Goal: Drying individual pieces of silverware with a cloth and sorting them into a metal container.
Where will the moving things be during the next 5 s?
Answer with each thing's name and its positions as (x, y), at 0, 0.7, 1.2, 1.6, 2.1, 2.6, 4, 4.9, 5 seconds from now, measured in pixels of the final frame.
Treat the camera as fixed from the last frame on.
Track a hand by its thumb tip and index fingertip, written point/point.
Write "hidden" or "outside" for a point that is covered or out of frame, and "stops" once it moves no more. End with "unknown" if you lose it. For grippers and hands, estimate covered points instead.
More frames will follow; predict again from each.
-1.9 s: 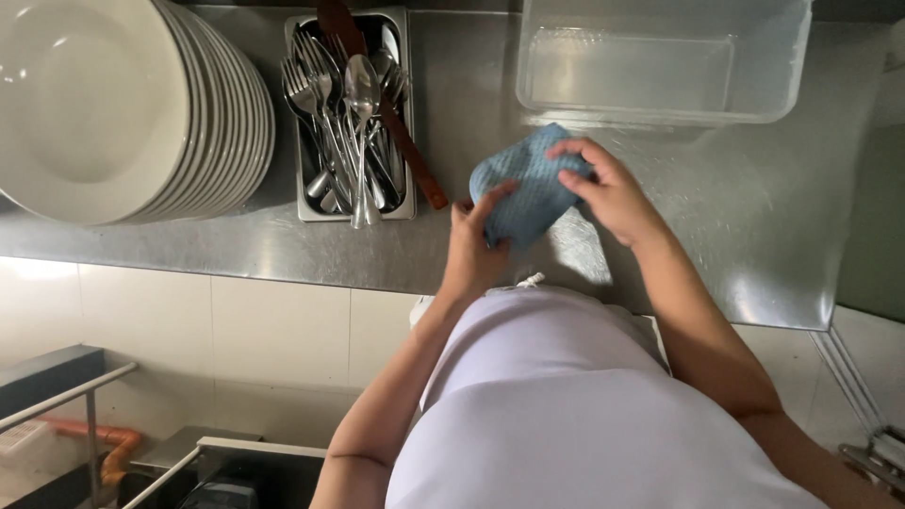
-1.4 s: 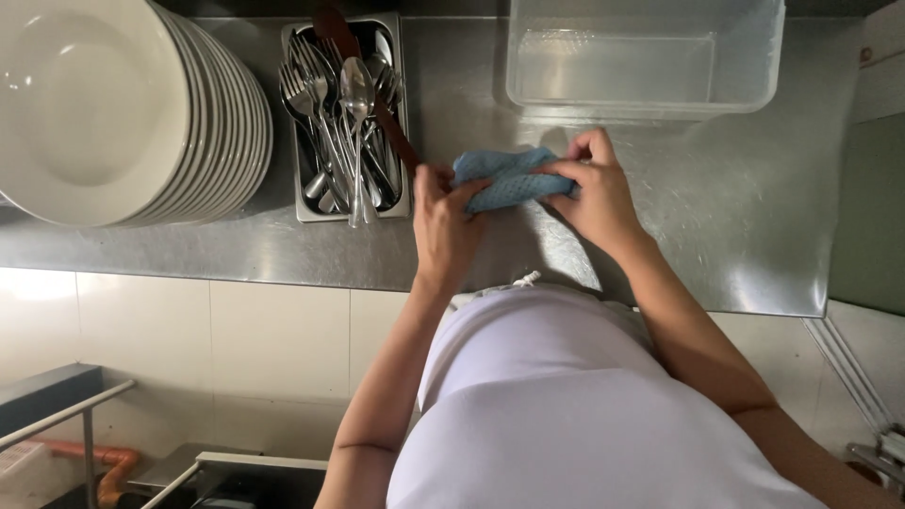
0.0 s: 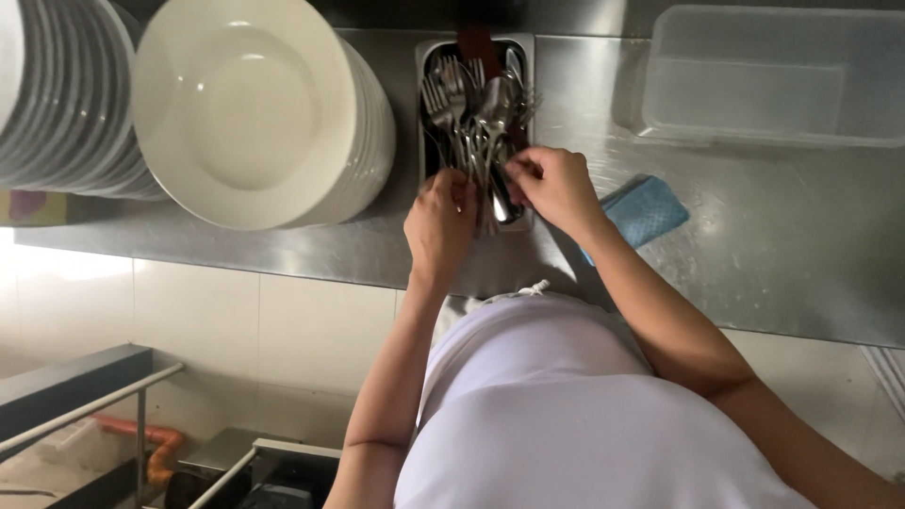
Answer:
clear plastic container: (781, 76) (781, 76) (781, 76) (781, 76) (781, 76) (750, 57) (689, 92) stops
metal spoon: (492, 148) (470, 113) (474, 120) (492, 103) (607, 92) (765, 38) (609, 147) (625, 130) (625, 130)
left hand: (469, 185)/(462, 183) (461, 168)/(458, 163) (426, 124)/(419, 129) (438, 124)/(426, 145) (560, 142)/(556, 141) (615, 142)/(650, 109) (564, 169)/(584, 151) (454, 157)/(448, 141) (447, 150)/(441, 140)
right hand: (509, 166)/(509, 170) (476, 149)/(488, 159) (482, 150)/(483, 159) (512, 125)/(497, 116) (596, 128)/(594, 115) (727, 73)/(725, 63) (624, 156)/(611, 144) (487, 149)/(490, 141) (481, 145)/(483, 139)

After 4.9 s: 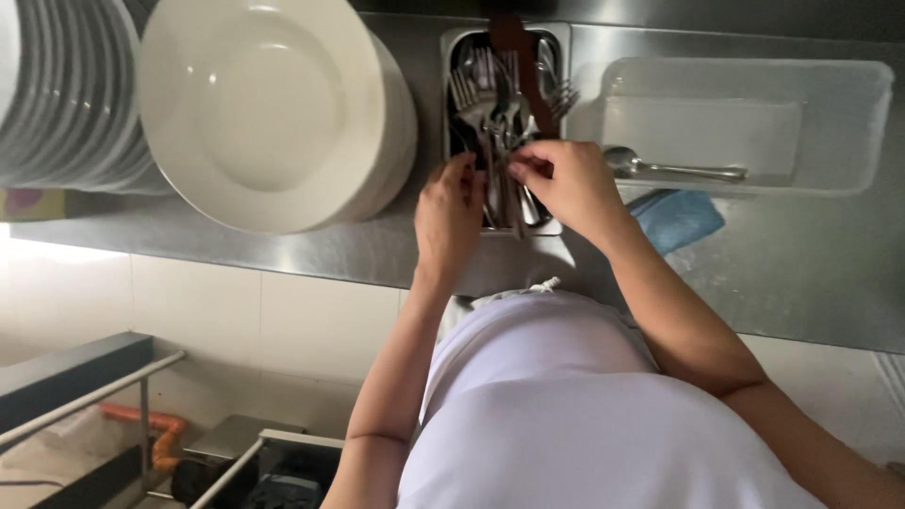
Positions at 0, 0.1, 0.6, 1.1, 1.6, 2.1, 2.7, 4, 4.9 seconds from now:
metal fork: hidden hidden (488, 160) (482, 154) (481, 145) (479, 126) (701, 93) (612, 91) (658, 48)
metal fork: hidden hidden (479, 163) (473, 160) (470, 146) (461, 110) (531, 94) (608, 118) (627, 82)
left hand: (477, 174)/(471, 157) (469, 167)/(463, 156) (480, 149)/(477, 154) (479, 147)/(480, 164) (479, 136)/(481, 143) (472, 107)/(472, 114) (563, 91)/(575, 108) (599, 133)/(610, 123) (595, 109)/(598, 107)
right hand: (512, 167)/(515, 157) (506, 162)/(507, 155) (489, 148)/(498, 143) (486, 160)/(493, 142) (480, 173)/(490, 145) (472, 164)/(486, 123) (653, 127)/(649, 115) (641, 94)/(643, 91) (668, 97)/(666, 90)

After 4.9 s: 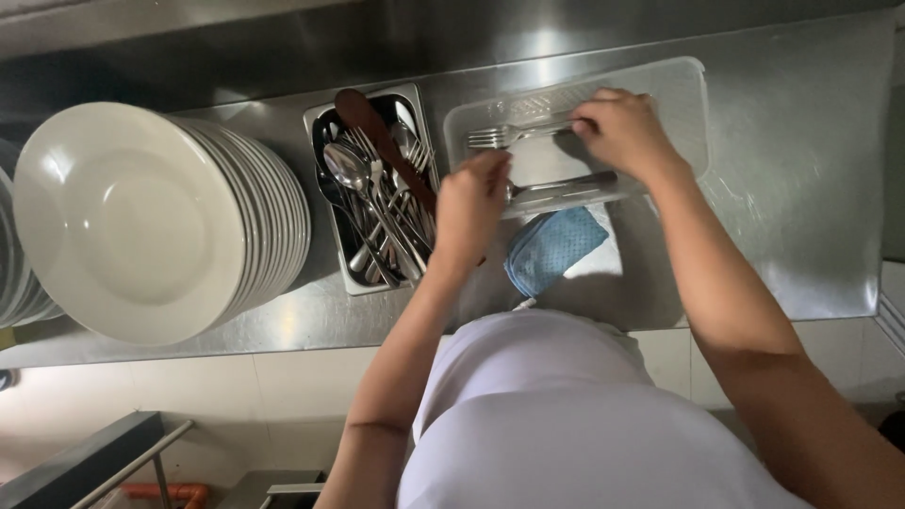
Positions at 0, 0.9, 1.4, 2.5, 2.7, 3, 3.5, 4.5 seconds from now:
metal fork: (532, 130) (524, 125) (532, 100) stops
metal spoon: (376, 209) (376, 209) (376, 209) (376, 209) (376, 209) (376, 209) (376, 209) (395, 191)
metal fork: hidden hidden hidden (413, 179) (413, 179) (411, 187) (409, 188) (391, 177)
left hand: (505, 166)/(509, 160) (523, 166)/(506, 141) (507, 178)/(506, 150) (409, 198)/(407, 203) (406, 200)/(404, 203) (404, 200)/(406, 203) (402, 199)/(404, 203) (405, 193)/(406, 197)
right hand: (578, 129)/(575, 122) (576, 122)/(557, 109) (515, 151)/(506, 136) (417, 221)/(414, 200) (412, 223)/(411, 203) (415, 222)/(410, 204) (413, 224)/(411, 203) (414, 215)/(418, 202)

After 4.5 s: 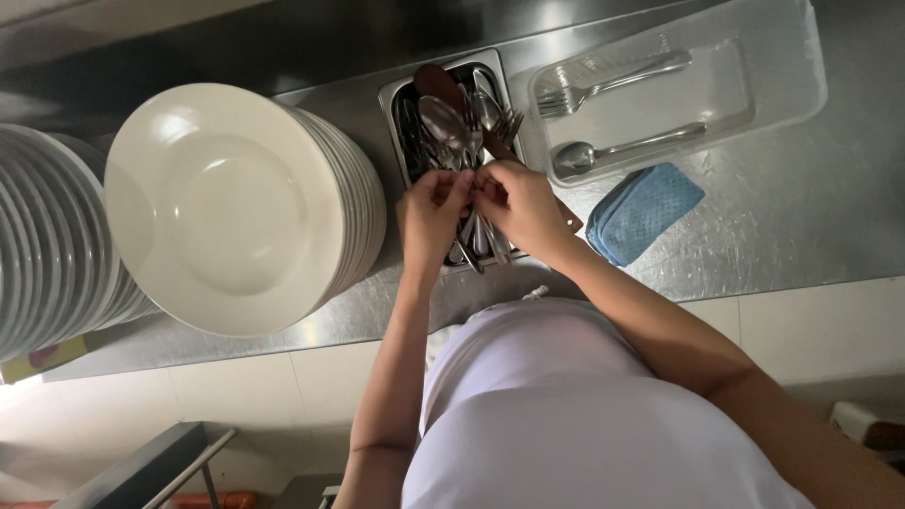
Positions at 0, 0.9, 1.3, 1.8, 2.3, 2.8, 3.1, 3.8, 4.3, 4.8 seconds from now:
metal spoon: (468, 170) (599, 115) (600, 130) (603, 131) (614, 130) (616, 114) stops
metal fork: (478, 170) (478, 170) (478, 170) (478, 170) (478, 170) (472, 157) (464, 153) (497, 112) (602, 64) (572, 68)
left hand: (466, 174)/(465, 179) (529, 143)/(526, 115) (561, 140)/(561, 122) (572, 148)/(563, 151) (592, 137)/(584, 129) (465, 127)/(451, 138) (465, 144)/(453, 146) (506, 91)/(493, 102) (533, 96)/(523, 55) (565, 108)/(559, 86)
right hand: (476, 197)/(480, 183) (617, 126)/(600, 113) (613, 134)/(594, 129) (624, 135)/(607, 130) (615, 128)/(609, 120) (518, 154)/(516, 145) (477, 170)/(476, 160) (509, 136)/(500, 123) (630, 70)/(621, 60) (598, 83)/(583, 72)

